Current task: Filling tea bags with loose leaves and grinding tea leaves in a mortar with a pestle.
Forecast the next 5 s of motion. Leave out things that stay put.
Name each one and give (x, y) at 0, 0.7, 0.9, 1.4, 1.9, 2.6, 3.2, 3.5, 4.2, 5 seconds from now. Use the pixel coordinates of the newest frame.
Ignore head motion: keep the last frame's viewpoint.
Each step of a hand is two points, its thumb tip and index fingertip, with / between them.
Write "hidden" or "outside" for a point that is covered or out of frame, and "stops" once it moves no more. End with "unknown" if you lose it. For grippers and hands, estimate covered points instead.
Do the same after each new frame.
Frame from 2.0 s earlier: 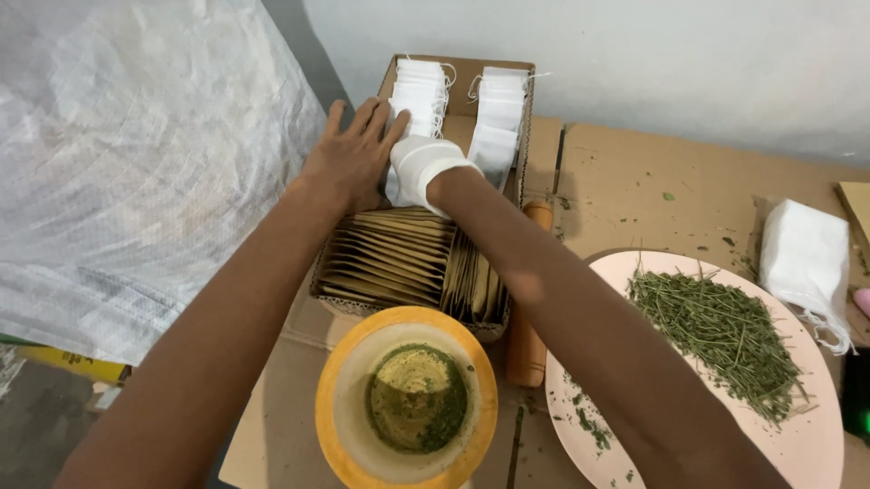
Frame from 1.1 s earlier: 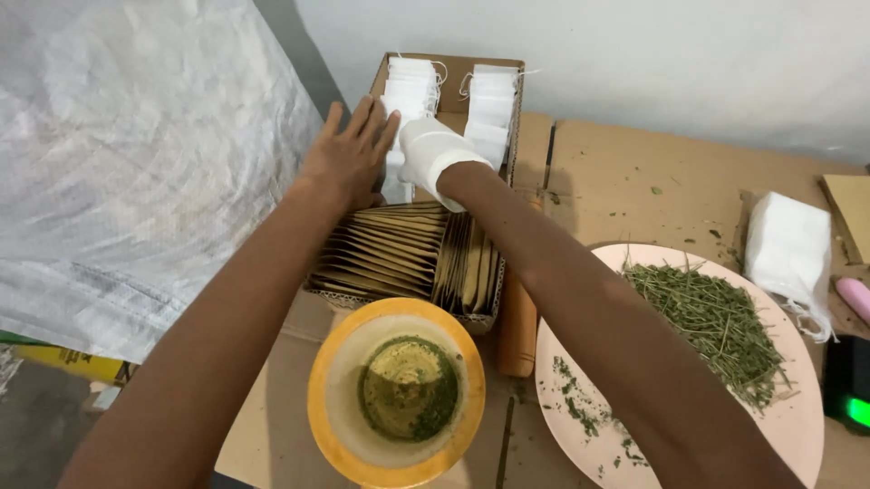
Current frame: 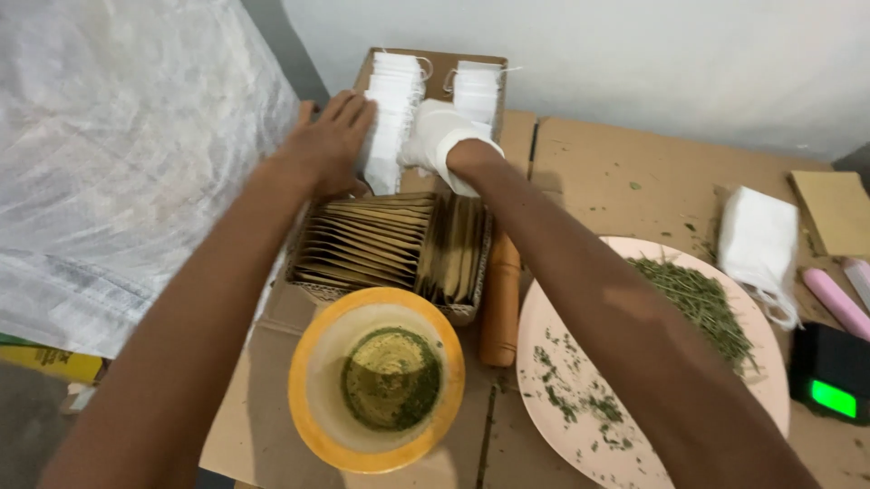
yellow wooden mortar: (377, 380) (377, 380) (377, 380) (377, 380) (377, 380) (377, 380) (394, 381) (460, 424) (833, 464) outside
pink plate with tea stems: (655, 364) (655, 364) (655, 364) (655, 364) (659, 349) (642, 219) (646, 230) stops
stack of empty white tea bags: (757, 242) (757, 242) (757, 242) (757, 242) (783, 222) (807, 235) stops
left hand: (369, 199)/(376, 110) (515, 246)/(519, 220) (594, 383)/(607, 359) (573, 464)/(608, 436) (665, 482)/(736, 460) (634, 326)/(676, 307) (325, 353)/(335, 292) (372, 410)/(392, 326) outside/(775, 344) outside
right hand: (404, 178)/(420, 161) (655, 337)/(659, 320) (739, 412)/(736, 365) (793, 423)/(780, 409) (759, 235)/(742, 221) (720, 253)/(730, 213) (418, 360)/(447, 310) (501, 379)/(510, 342) outside outside

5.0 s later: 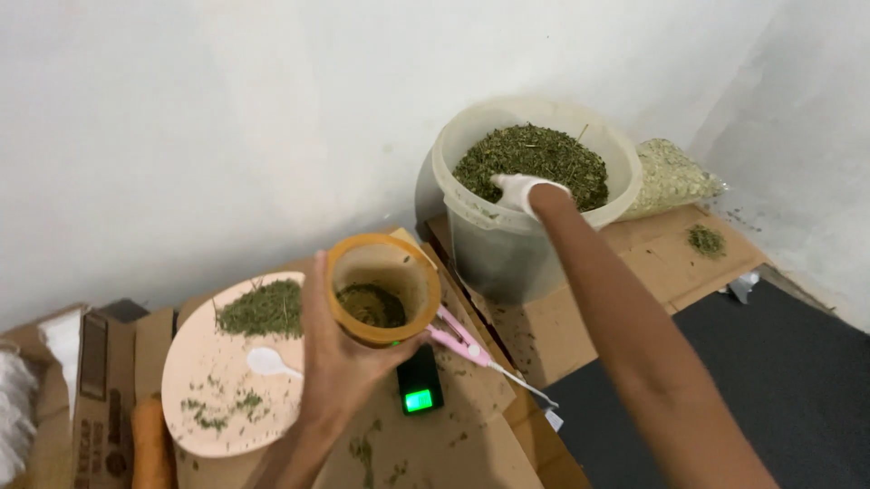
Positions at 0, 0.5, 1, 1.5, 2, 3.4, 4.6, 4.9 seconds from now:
yellow wooden mortar: (382, 292) (414, 274) (436, 257) (417, 264) (427, 267) (432, 262) (429, 279) (428, 278)
translucent plastic bucket of tea leaves: (530, 197) (530, 197) (530, 197) (530, 197) (530, 197) (530, 197) (549, 219) (547, 222)
left hand: (423, 346)/(315, 258) (459, 316)/(402, 227) (476, 296)/(423, 202) (454, 303)/(399, 208) (466, 307)/(417, 210) (473, 300)/(404, 207) (472, 314)/(405, 225) (468, 317)/(400, 224)
right hand: (518, 209)/(488, 177) (492, 202)/(495, 194) (482, 175)/(488, 162) (489, 180)/(504, 181) (500, 216)/(507, 207) (493, 221)/(495, 214) (535, 297)/(538, 268) (510, 207)/(519, 191)

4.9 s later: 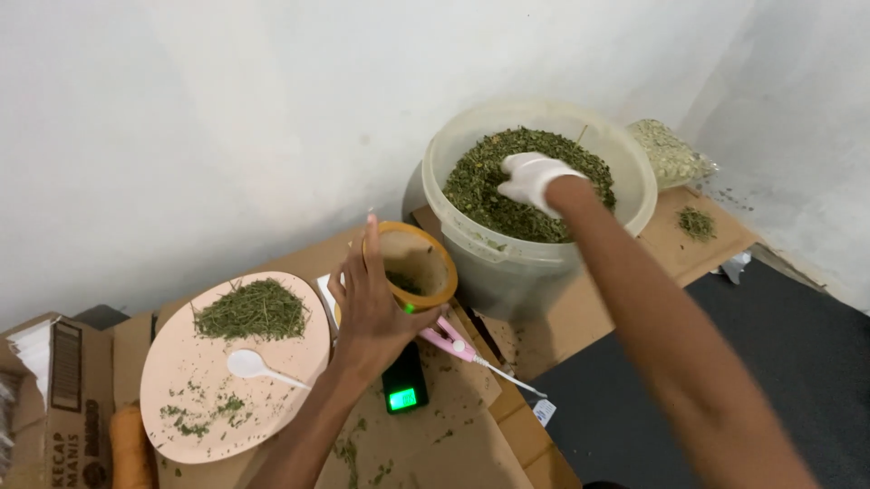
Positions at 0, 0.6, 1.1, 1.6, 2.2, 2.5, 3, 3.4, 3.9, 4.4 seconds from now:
left hand: (448, 309)/(372, 217) (447, 315)/(372, 222) (446, 317)/(368, 220) (449, 323)/(364, 219) (457, 317)/(378, 218) (458, 305)/(388, 213) (461, 297)/(385, 197) (453, 297)/(372, 208) (450, 317)/(368, 220) (450, 319)/(362, 222)
right hand: (493, 194)/(503, 177) (489, 187)/(490, 138) (535, 167)/(538, 168) (526, 181)/(509, 174) (503, 213)/(510, 211) (513, 172)/(521, 159) (460, 170)/(465, 148) (417, 185)/(423, 183) (478, 219)/(478, 228) (476, 172)/(487, 172)

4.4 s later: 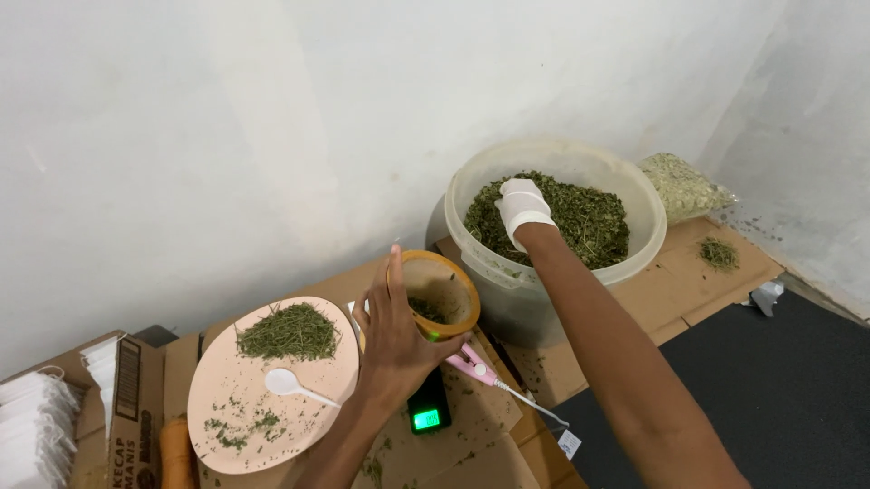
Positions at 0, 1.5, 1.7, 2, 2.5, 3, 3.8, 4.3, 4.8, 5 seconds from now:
left hand: (473, 339)/(394, 249) (468, 338)/(376, 257) (462, 342)/(374, 257) (456, 342)/(374, 261) (460, 341)/(378, 264) (465, 341)/(387, 262) (467, 343)/(388, 260) (464, 324)/(384, 241) (472, 331)/(383, 246) (470, 335)/(382, 248)
right hand: (496, 203)/(507, 203) (433, 223)/(433, 234) (505, 224)/(515, 238) (529, 220)/(533, 230) (500, 261)/(496, 254) (509, 254)/(495, 256) (505, 215)/(506, 214) (477, 204)/(469, 190) (452, 207)/(451, 211) (508, 257)/(504, 271)

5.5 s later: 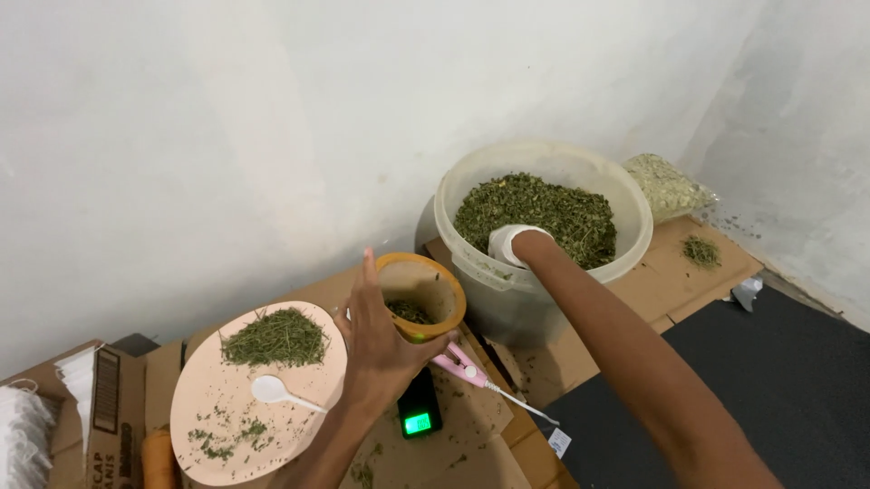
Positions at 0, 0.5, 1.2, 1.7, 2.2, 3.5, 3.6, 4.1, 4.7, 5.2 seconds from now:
yellow wooden mortar: (413, 299) (417, 299) (422, 298) (424, 316) (422, 313) (425, 303) (427, 302) (433, 302) (422, 317) (409, 333)
left hand: (460, 336)/(367, 252) (462, 336)/(370, 252) (466, 332)/(375, 248) (460, 344)/(368, 261) (462, 345)/(362, 268) (469, 339)/(379, 256) (470, 333)/(377, 252) (475, 329)/(379, 248) (469, 347)/(376, 268) (459, 358)/(355, 279)
right hand: (505, 255)/(505, 263) (513, 250)/(503, 251) (434, 261)/(427, 240) (400, 343)/(402, 314) (400, 303)/(392, 300) (505, 207)/(505, 202) (508, 200)/(509, 196) (405, 259)/(416, 251) (503, 234)/(501, 237) (515, 243)/(518, 195)

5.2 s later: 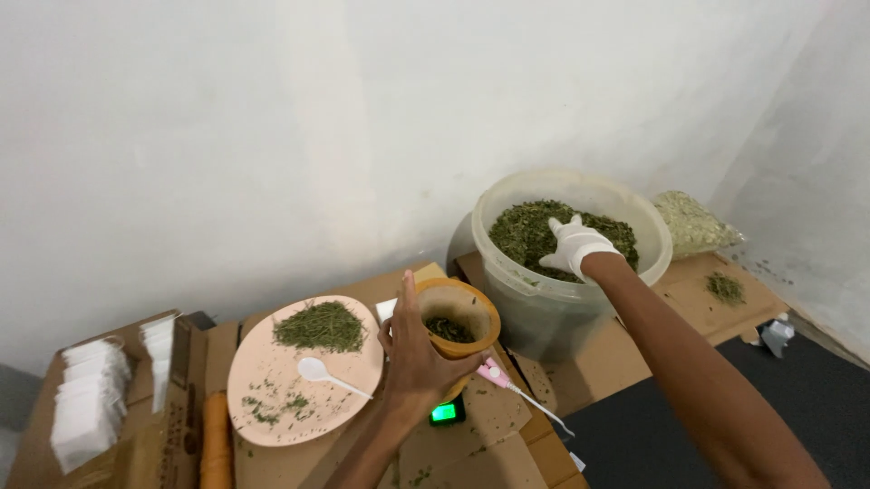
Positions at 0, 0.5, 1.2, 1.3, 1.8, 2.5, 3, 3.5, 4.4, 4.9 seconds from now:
yellow wooden mortar: (451, 322) (374, 427) outside outside outside outside outside outside stops
wooden pestle: (216, 443) (216, 443) (216, 443) (216, 443) (237, 453) (255, 409) (381, 389) (360, 459) (350, 443) outside
left hand: (491, 352)/(407, 274) (416, 461)/(307, 387) outside/(248, 473) outside/(247, 477) outside outside outside/(249, 486) outside/(260, 445) outside/(269, 436) outside/(267, 434)
right hand: (546, 261)/(551, 219) (411, 394)/(403, 359) (353, 468)/(355, 435) (359, 464)/(359, 433) (358, 456)/(353, 420) (255, 456)/(289, 408) (336, 409)/(339, 394) (357, 415)/(330, 454) (283, 427)/(280, 447) (291, 441)/(289, 465)

